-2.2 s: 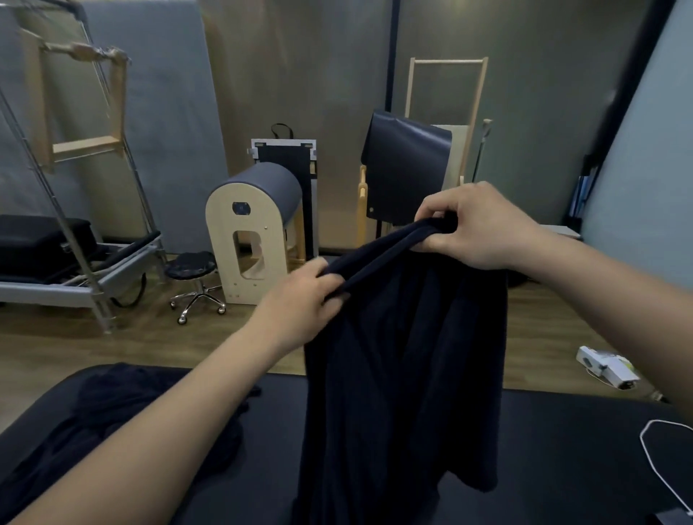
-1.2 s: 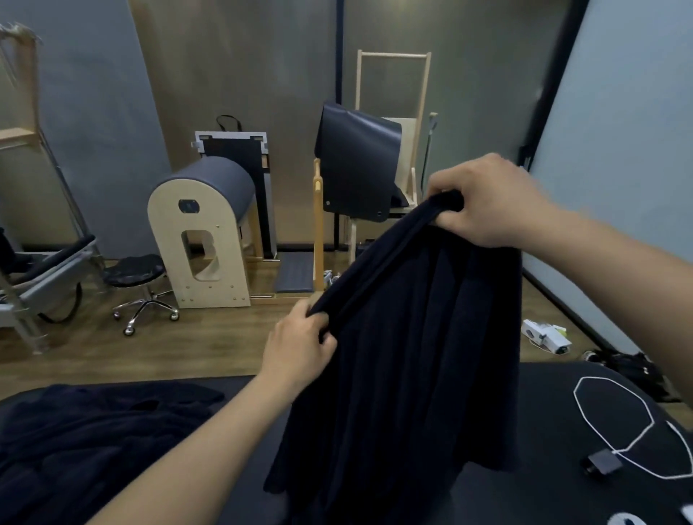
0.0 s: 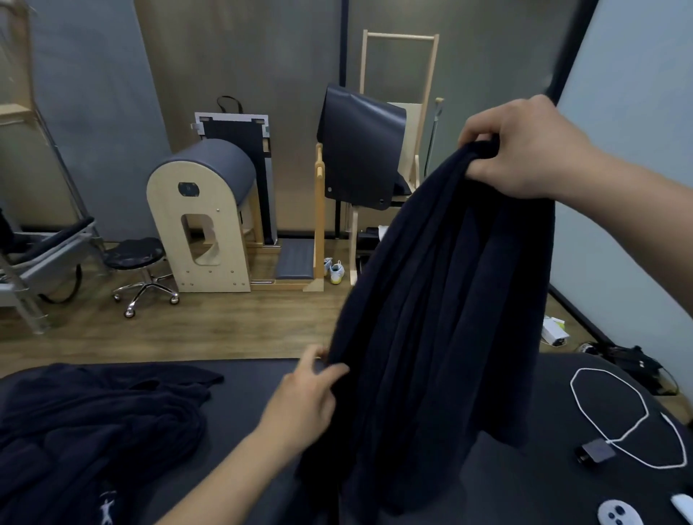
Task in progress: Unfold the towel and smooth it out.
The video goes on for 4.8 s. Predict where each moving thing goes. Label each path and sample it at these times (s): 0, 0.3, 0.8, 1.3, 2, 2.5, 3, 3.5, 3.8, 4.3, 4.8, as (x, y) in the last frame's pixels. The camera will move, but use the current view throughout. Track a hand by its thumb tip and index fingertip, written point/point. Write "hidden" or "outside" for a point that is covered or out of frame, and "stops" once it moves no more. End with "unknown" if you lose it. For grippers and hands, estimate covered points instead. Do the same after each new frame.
navy blue towel: (444, 336) (442, 331) (446, 337) (452, 299) (399, 440) (378, 474) (379, 482) (374, 496) (368, 496) (370, 504) (376, 495)
left hand: (324, 390)/(345, 367) (378, 371)/(369, 354) (342, 337)/(342, 333) (269, 265)/(268, 257) (359, 356)/(343, 348) outside/(353, 498) (329, 502)/(342, 478) (362, 462)/(360, 484) outside/(349, 501) (362, 491)/(353, 498) (371, 492)/(348, 500)
right hand: (467, 158)/(454, 153) (456, 158)/(442, 151) (493, 162)/(486, 155) (492, 203)/(497, 192) (400, 384)/(402, 353) outside/(355, 490) outside/(346, 506) outside outside (369, 497)/(364, 500) outside

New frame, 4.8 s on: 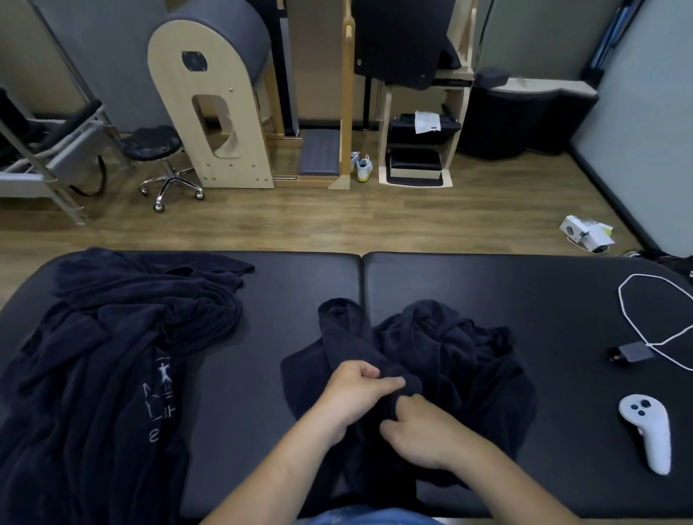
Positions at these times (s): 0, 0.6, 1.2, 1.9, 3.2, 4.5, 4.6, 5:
navy blue towel: (412, 379) (412, 365) (407, 390) (403, 386) (414, 397) (435, 254) (440, 223) (411, 186)
left hand: (406, 376)/(382, 380) (373, 353)/(380, 356) (388, 358)/(380, 370) (288, 298)/(291, 298) (436, 318)/(426, 310) outside outside outside
right hand: (382, 420)/(390, 428) (373, 376)/(381, 400) (390, 355)/(397, 349) (483, 343)/(487, 354) (433, 305)/(434, 298) (514, 247)/(507, 240) (545, 231)/(531, 230) (480, 153)/(478, 141)

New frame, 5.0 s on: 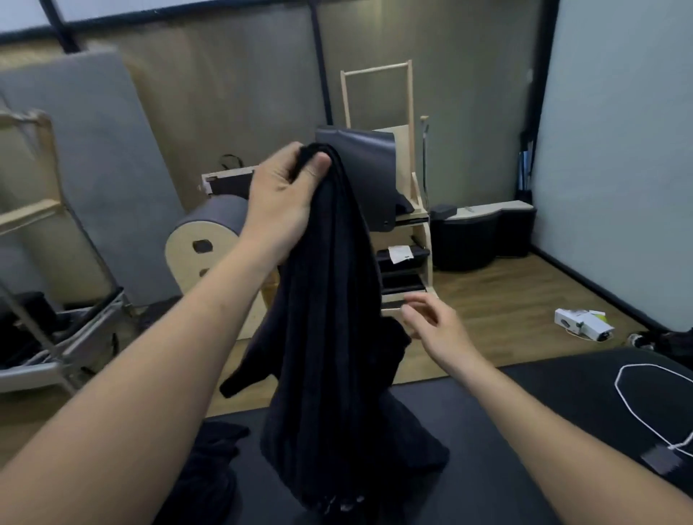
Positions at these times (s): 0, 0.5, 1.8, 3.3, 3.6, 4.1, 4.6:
navy blue towel: (330, 363) (333, 332) (359, 329) (378, 402) (379, 405) (409, 423) (391, 486)
left hand: (323, 156)/(323, 172) (274, 113)/(281, 136) (202, 105)/(215, 123) (354, 266)/(368, 277) (358, 263)/(371, 271) (229, 267)/(243, 257) (245, 271)/(261, 272)
right hand: (402, 309)/(400, 299) (385, 307)/(382, 293) (462, 303)/(471, 287) (360, 283)/(351, 271) (362, 284)/(346, 267) (575, 160)/(575, 171) (455, 232)/(454, 235)

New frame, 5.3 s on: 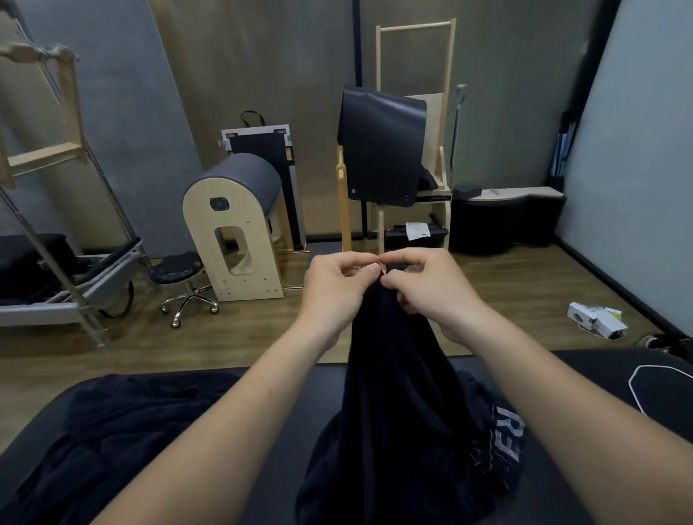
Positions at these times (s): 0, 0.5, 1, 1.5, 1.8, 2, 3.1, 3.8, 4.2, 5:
navy blue towel: (395, 422) (396, 414) (396, 407) (402, 432) (363, 481) (347, 493) outside outside (349, 524) outside
left hand: (375, 265)/(384, 259) (372, 259)/(378, 252) (366, 251)/(376, 242) (356, 310)/(354, 289) (233, 451)/(235, 407) outside outside outside outside outside
right hand: (382, 276)/(373, 260) (385, 281)/(378, 269) (376, 267)/(382, 269) (368, 328)/(379, 322) (359, 439)/(344, 438) (368, 457)/(348, 467) outside/(365, 513) (362, 501)/(358, 492) (389, 502)/(386, 503) (321, 492)/(314, 497)

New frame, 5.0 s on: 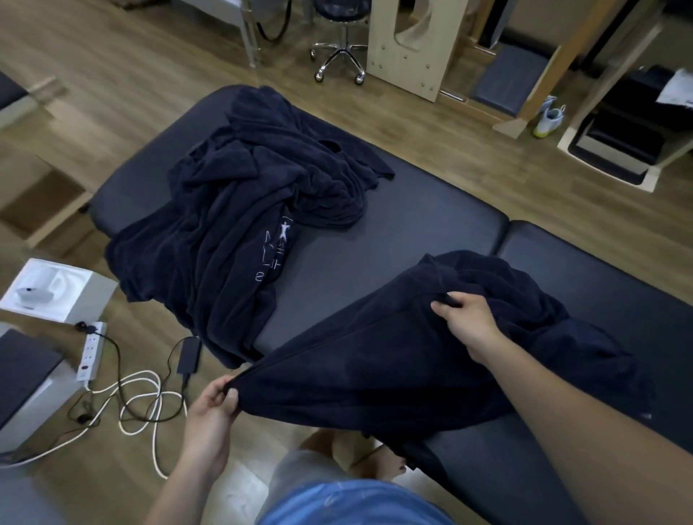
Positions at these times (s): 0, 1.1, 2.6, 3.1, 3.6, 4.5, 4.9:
navy blue towel: (433, 352) (399, 346) hidden hidden hidden hidden hidden
right hand: (431, 306)/(425, 305) (365, 291)/(366, 284) unknown

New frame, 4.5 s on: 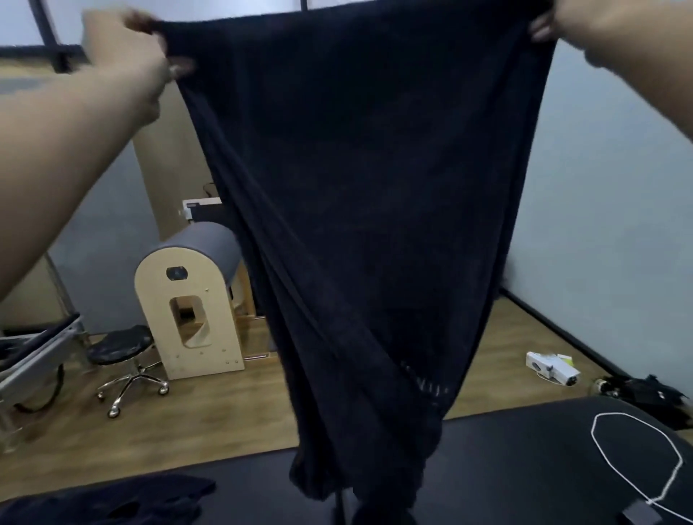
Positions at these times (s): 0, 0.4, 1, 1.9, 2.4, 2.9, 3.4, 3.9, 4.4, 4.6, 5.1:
navy blue towel: hidden hidden (396, 260) (370, 314) (375, 310) hidden hidden hidden hidden (435, 392) (458, 344)

